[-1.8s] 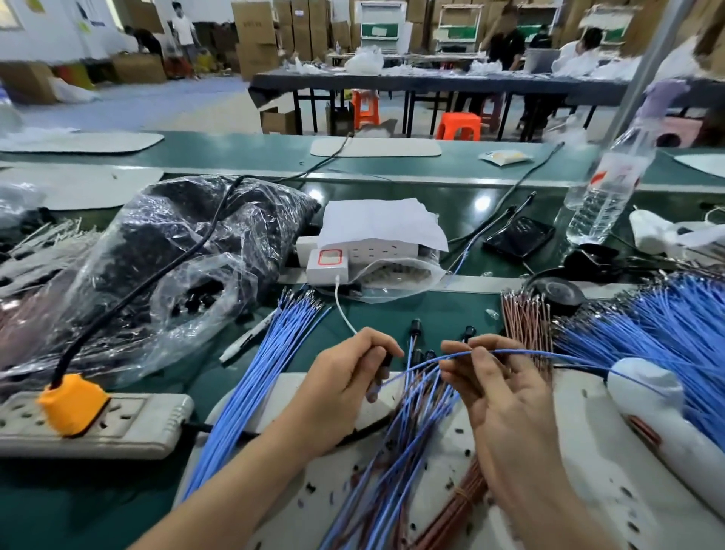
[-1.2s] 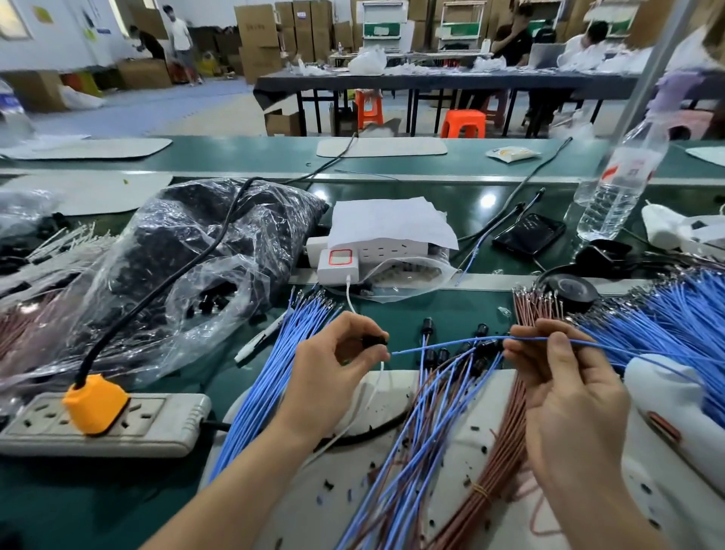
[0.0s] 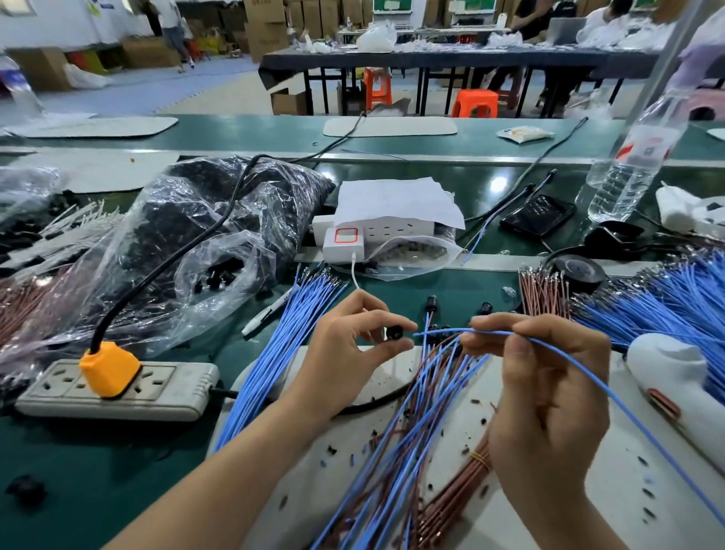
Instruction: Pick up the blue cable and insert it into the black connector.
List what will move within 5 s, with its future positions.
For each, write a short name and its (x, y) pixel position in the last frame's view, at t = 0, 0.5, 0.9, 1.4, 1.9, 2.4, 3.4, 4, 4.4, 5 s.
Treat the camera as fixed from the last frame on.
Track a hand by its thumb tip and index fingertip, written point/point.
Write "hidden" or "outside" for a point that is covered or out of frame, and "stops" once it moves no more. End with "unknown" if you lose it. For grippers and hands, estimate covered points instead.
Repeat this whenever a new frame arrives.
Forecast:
blue cable: (591, 376) (576, 399) (540, 420) (569, 406) (583, 385) (393, 310) (358, 308) (358, 307) (360, 299) (366, 300)
black connector: (394, 332) (394, 336) (398, 341) (417, 351) (456, 331) (475, 331) (439, 352) (441, 351) (444, 350) (427, 334)
left hand: (412, 342)/(416, 320) (413, 347)/(417, 320) (415, 348)/(421, 314) (432, 361)/(410, 334) (389, 346)/(411, 348) (414, 327)/(416, 295) (422, 347)/(437, 337) (422, 345)/(435, 340) (424, 351)/(434, 346) (428, 342)/(437, 314)
right hand: (519, 336)/(523, 327) (498, 346)/(504, 336) (472, 349)/(459, 340) (438, 346)/(436, 348) (469, 327)/(471, 326) (469, 317)/(485, 317) (426, 356)/(430, 332) (427, 359)/(438, 339) (432, 356)/(445, 341) (521, 338)/(545, 363)

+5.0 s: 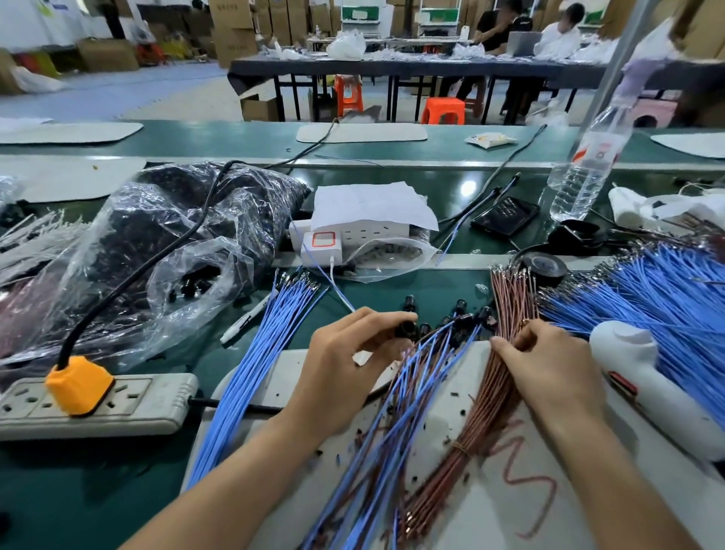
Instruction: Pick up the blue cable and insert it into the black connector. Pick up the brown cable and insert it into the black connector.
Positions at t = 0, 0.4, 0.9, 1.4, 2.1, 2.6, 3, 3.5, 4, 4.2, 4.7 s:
blue cable: (346, 301) (348, 303) (362, 322) (368, 334) (364, 336) (358, 307) (351, 306) (334, 314) (335, 308) stops
black connector: (406, 330) (408, 334) (447, 404) (453, 430) (451, 413) (403, 339) (407, 342) (416, 355) (407, 339) (406, 333) (408, 344)
brown cable: hidden (524, 334) (488, 309) (463, 332) (535, 324) (526, 289) (549, 283) (550, 298) (548, 291) (557, 289) (539, 317)
left hand: (407, 338)/(415, 311) (409, 343)/(420, 316) (447, 410)/(457, 392) (457, 432)/(464, 412) (455, 416)/(464, 402) (398, 346)/(411, 331) (402, 349)/(415, 336) (412, 358)/(426, 339) (406, 342)/(413, 328) (406, 337)/(414, 322) (413, 348)/(417, 334)
right hand: (493, 331)/(516, 353) (517, 332)/(514, 345) (510, 298)/(512, 298) (446, 358)/(441, 359) (582, 286)/(556, 281) (513, 292)/(508, 251) (501, 295)/(505, 253) (475, 307)/(459, 285) (484, 305)/(458, 291) (447, 319)/(436, 308) (416, 342)/(415, 343)

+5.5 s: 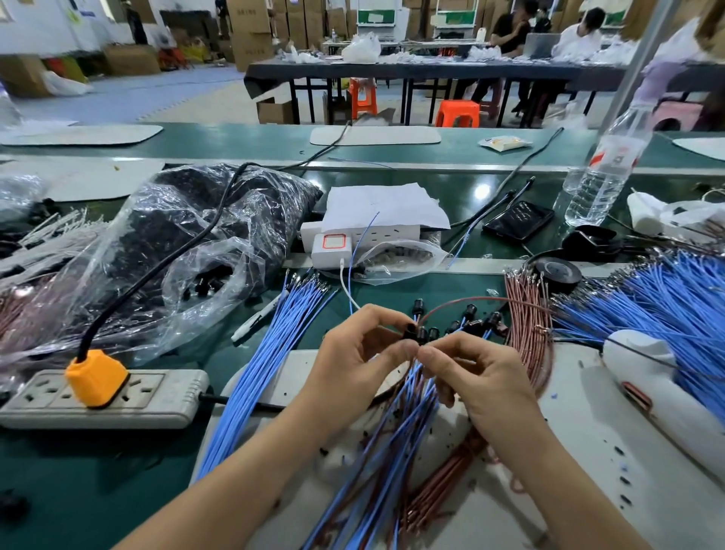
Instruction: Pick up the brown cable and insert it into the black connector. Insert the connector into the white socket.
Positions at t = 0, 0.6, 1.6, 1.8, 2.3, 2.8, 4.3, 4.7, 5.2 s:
blue cable: (350, 304) (380, 334) (369, 299) (367, 296) (364, 300) (361, 300) (343, 283) (341, 279) (356, 297)
black connector: (413, 332) (327, 294) (400, 331) (398, 327) (412, 336) (427, 352) (384, 314) (387, 316) (402, 334)
brown cable: (527, 304) (376, 414) (402, 366) (407, 365) (420, 379) hidden (397, 373) (393, 372) (403, 382)
left hand: (419, 344)/(414, 329) (326, 287)/(338, 287) (409, 343)/(413, 325) (404, 337)/(410, 320) (416, 342)/(424, 317) (428, 354)/(424, 337) (398, 323)/(393, 312) (394, 326)/(395, 312) (404, 345)/(408, 332)
right hand: (417, 354)/(418, 362) (407, 505)/(419, 500) (396, 371)/(409, 384) (401, 372)/(412, 385) (405, 354)/(418, 355) (418, 361)/(418, 347) (430, 303)/(420, 297) (409, 259)/(402, 256) (408, 296)/(411, 289)

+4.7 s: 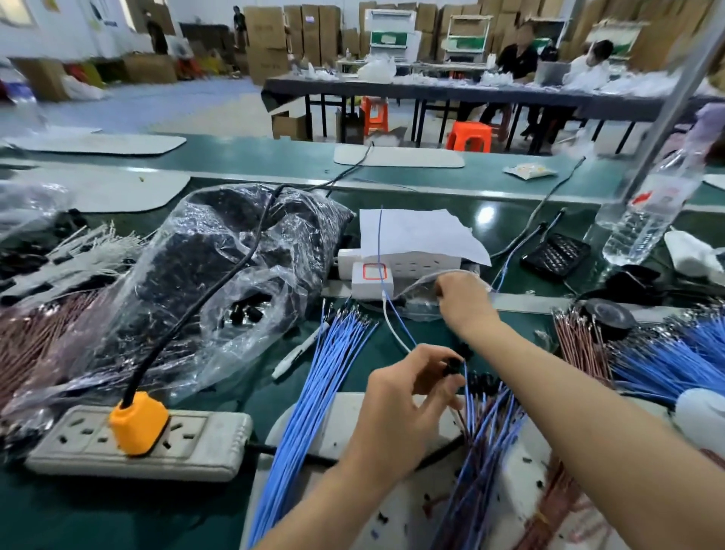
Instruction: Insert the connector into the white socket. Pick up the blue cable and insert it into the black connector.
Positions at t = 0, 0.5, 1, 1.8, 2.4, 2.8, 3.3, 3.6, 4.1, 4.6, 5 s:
blue cable: (401, 321) (415, 340) (428, 340) (392, 368) (402, 371) (405, 373) (407, 378) (496, 401) (512, 483) (369, 468) (369, 468)
black connector: (452, 365) (468, 385) (481, 400) (497, 419) (506, 425) (509, 417) (514, 426) (656, 359) (616, 379) (535, 364) (535, 364)
brown cable: (462, 429) (469, 439) (438, 473) (379, 538) (392, 533) (403, 537) (401, 532) (435, 516) hidden hidden hidden
small metal piece: hidden (483, 343) (510, 402) (502, 417) (508, 415) (512, 413) hidden hidden hidden hidden hidden
left hand: (458, 376)/(464, 363) (469, 396)/(473, 382) (481, 407)/(493, 389) (488, 412)/(485, 415) (501, 419)/(496, 431) (505, 415)/(508, 422) (502, 417)/(512, 412) (480, 406)/(508, 371) outside (337, 371)/(320, 373) (340, 348)/(328, 356)
right hand: (451, 292)/(442, 288) (475, 344)/(482, 338) (522, 398)/(519, 387) (508, 422)/(505, 427) (510, 434)/(514, 440) (523, 408)/(514, 407) (519, 416)/(473, 408) (681, 356)/(618, 343) (612, 358)/(633, 366) (545, 381)/(542, 350) (532, 380)/(523, 368)

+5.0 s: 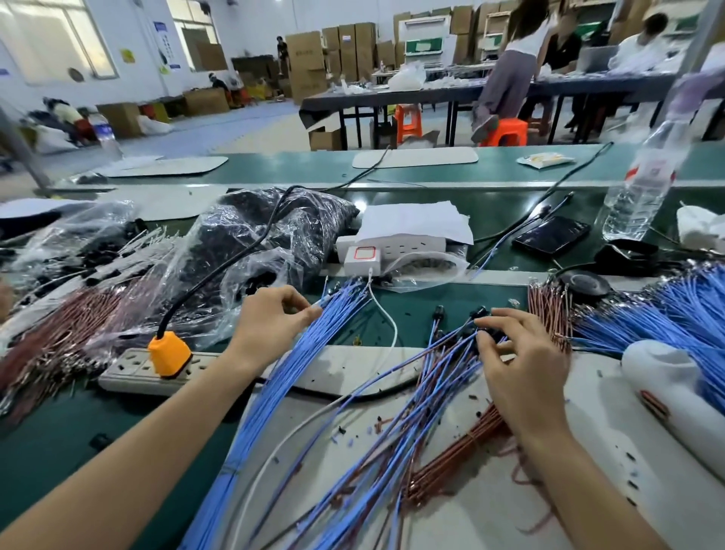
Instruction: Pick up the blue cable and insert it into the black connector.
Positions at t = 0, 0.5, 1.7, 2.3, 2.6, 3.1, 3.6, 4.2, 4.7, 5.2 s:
blue cable: (289, 357) (361, 381) (518, 339) (544, 322) (530, 316) (526, 309) (527, 309) (554, 333) (568, 369) (538, 396)
black connector: hidden hidden hidden hidden hidden (414, 332) (411, 332) (420, 343) (427, 350) (428, 346)
left hand: (321, 307)/(311, 313) (366, 381)/(373, 346) (256, 288)/(258, 293) (427, 355)/(430, 352) (427, 355)/(431, 352) (418, 340)/(423, 321) (420, 341)/(413, 321) (429, 352)/(428, 336) (432, 356)/(440, 334) (434, 353)/(421, 337)
right hand: (481, 330)/(473, 320) (439, 324)/(419, 343) (567, 316)/(553, 312) (611, 309)/(568, 302) (490, 320)/(477, 315) (502, 314)/(500, 313) (510, 312)/(500, 311) (499, 322)/(492, 316) (478, 327)/(465, 326) (442, 339)/(433, 339)

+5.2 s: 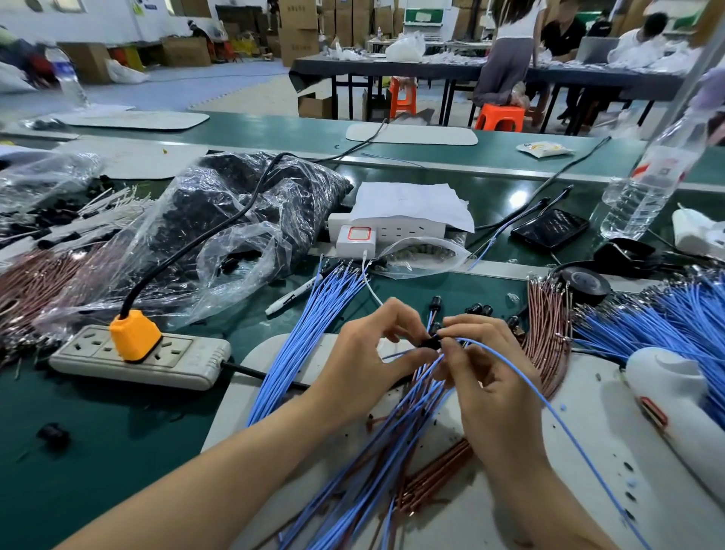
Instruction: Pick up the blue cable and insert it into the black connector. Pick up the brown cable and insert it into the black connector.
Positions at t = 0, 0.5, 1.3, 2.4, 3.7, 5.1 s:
blue cable: (549, 406) (572, 388) (373, 303) (355, 300) (356, 283) (362, 297)
black connector: (431, 344) (446, 338) (477, 331) (442, 350) (431, 334) (440, 343)
left hand: (435, 351)/(424, 333) (423, 343)/(421, 340) (433, 334)/(438, 300) (424, 341)/(434, 334) (432, 344)/(438, 327) (439, 350)/(447, 331)
right hand: (447, 337)/(437, 336) (435, 338)/(427, 329) (453, 328)/(466, 323) (432, 349)/(437, 336) (504, 356)/(527, 375) (518, 310)/(520, 318)

